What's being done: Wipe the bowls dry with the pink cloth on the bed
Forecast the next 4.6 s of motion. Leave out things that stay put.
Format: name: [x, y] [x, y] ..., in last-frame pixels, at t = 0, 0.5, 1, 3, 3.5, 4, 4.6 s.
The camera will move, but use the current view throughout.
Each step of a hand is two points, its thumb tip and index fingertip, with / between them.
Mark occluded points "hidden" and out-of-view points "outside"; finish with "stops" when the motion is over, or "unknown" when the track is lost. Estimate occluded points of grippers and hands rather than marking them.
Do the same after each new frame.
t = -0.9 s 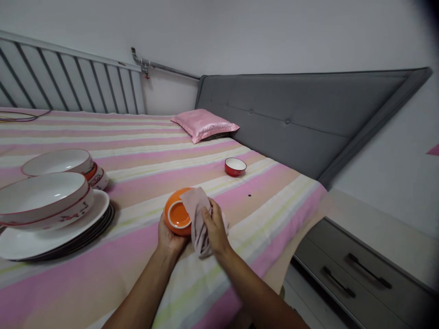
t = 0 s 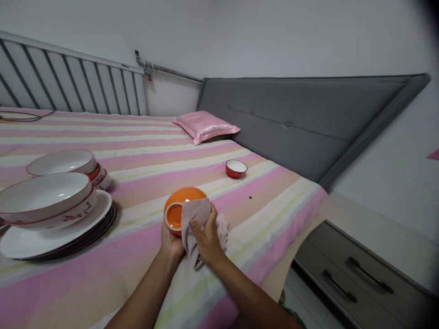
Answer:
orange bowl: [182, 209] [190, 210] [188, 226] [214, 219] [208, 222] [201, 214] [207, 215]
pink cloth: [195, 225] [206, 223] [206, 231] hidden [216, 227] [216, 240] [215, 241]
left hand: [177, 209]/[184, 200] [178, 204]/[187, 199] [182, 204]/[191, 205] [218, 232]/[206, 201] [212, 233]/[207, 203] [210, 228]/[186, 201] [209, 227]/[196, 200]
right hand: [191, 220]/[207, 201] [207, 214]/[211, 204] [203, 217]/[205, 212] unknown

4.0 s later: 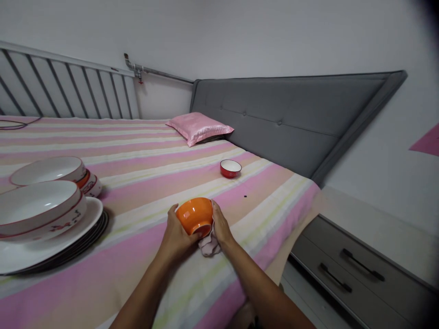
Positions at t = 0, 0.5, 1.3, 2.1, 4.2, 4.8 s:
orange bowl: [195, 217] [201, 217] [187, 225] [196, 217] hidden [184, 224]
pink cloth: [211, 241] [209, 243] [200, 255] [206, 239] [206, 240] [211, 215]
left hand: [204, 230]/[179, 204] [203, 229]/[189, 202] [193, 222]/[188, 206] [202, 227]/[189, 207] unknown
right hand: [215, 205]/[211, 198] [221, 206]/[216, 197] [190, 223]/[184, 206] [209, 209]/[211, 195] [210, 205]/[208, 193] [179, 234]/[179, 206]

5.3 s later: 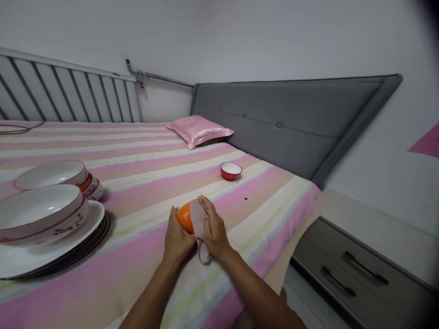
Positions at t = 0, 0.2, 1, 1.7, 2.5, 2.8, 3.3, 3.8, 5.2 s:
orange bowl: [186, 218] [185, 218] [186, 218] [182, 204] [188, 220] [182, 228] [192, 217] [195, 213] [205, 215]
pink cloth: [198, 224] [200, 223] [200, 225] [195, 217] [206, 226] [196, 229] [207, 232] [208, 230] [215, 234]
left hand: [200, 226]/[178, 206] [200, 227]/[184, 207] [204, 230]/[191, 211] [183, 213]/[195, 209] [198, 236]/[189, 208] [185, 241]/[188, 208] [190, 227]/[182, 210] [199, 228]/[192, 213] [202, 224]/[197, 215]
right hand: [206, 216]/[202, 195] [209, 211]/[209, 196] [200, 215]/[202, 196] [191, 224]/[208, 198] [202, 219]/[209, 200] [187, 239]/[200, 208] [200, 222]/[205, 219] [202, 221]/[208, 215] [215, 206]/[220, 213]

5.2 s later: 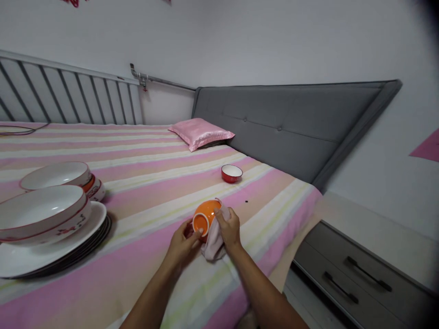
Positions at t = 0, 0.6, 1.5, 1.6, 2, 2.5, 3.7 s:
orange bowl: [206, 218] [219, 222] [201, 219] [198, 218] [194, 219] [197, 223] [192, 232]
pink cloth: [215, 237] [228, 241] [221, 241] [219, 240] [212, 240] [212, 231] [198, 219]
left hand: [202, 226]/[197, 217] [212, 233]/[203, 221] [209, 230]/[191, 220] [205, 227]/[190, 220] [197, 223]/[191, 216] [205, 235]/[191, 215] [181, 216]/[189, 237]
right hand: [216, 208]/[220, 215] [238, 202]/[224, 209] [227, 208]/[217, 210] [223, 212]/[220, 210] [215, 213]/[213, 203] [212, 214]/[205, 206] [198, 225]/[197, 206]

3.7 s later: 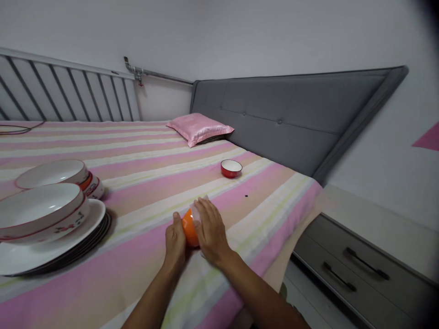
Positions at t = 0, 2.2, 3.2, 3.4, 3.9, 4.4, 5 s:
orange bowl: [191, 228] [189, 224] [190, 224] [186, 227] [192, 230] [195, 226] [180, 236]
pink cloth: [197, 215] [205, 198] [197, 200] [194, 201] [204, 231] [210, 232] [194, 206]
left hand: [179, 212]/[188, 232] [181, 211]/[192, 218] [195, 217]/[201, 213] [188, 213]/[194, 209] [193, 215]/[201, 216] [192, 214]/[199, 214] [184, 210]/[191, 206]
right hand: [196, 220]/[195, 202] [192, 217]/[186, 203] [195, 222]/[190, 204] [189, 228]/[185, 207] [204, 206]/[196, 199] [206, 203]/[201, 199] [182, 230]/[181, 207]

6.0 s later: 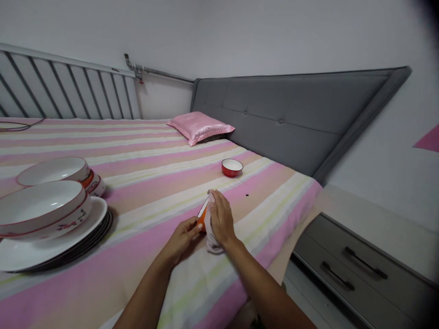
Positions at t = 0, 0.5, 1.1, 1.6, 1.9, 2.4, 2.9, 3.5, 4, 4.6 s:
orange bowl: [204, 215] [184, 229] [202, 217] [193, 221] [183, 225] [192, 224] [188, 219] [180, 212] [182, 209] [189, 220]
pink cloth: [210, 229] [198, 203] [213, 226] [203, 229] [198, 201] [205, 229] [207, 230] [195, 215] [201, 206] [201, 232]
left hand: [205, 226]/[207, 227] [192, 215]/[195, 212] [202, 229]/[204, 226] [198, 221]/[204, 218] [188, 213]/[194, 214] [186, 210]/[196, 215] [170, 207]/[182, 203] [162, 210]/[180, 203] [179, 209]/[189, 201] [179, 208]/[190, 207]
right hand: [214, 203]/[211, 191] [186, 225]/[184, 204] [219, 199]/[213, 191] [205, 208]/[202, 194] [185, 224]/[182, 205] [205, 202]/[198, 195] [213, 201]/[205, 193] [183, 230]/[195, 203] [180, 228]/[175, 209] [203, 203]/[198, 193]

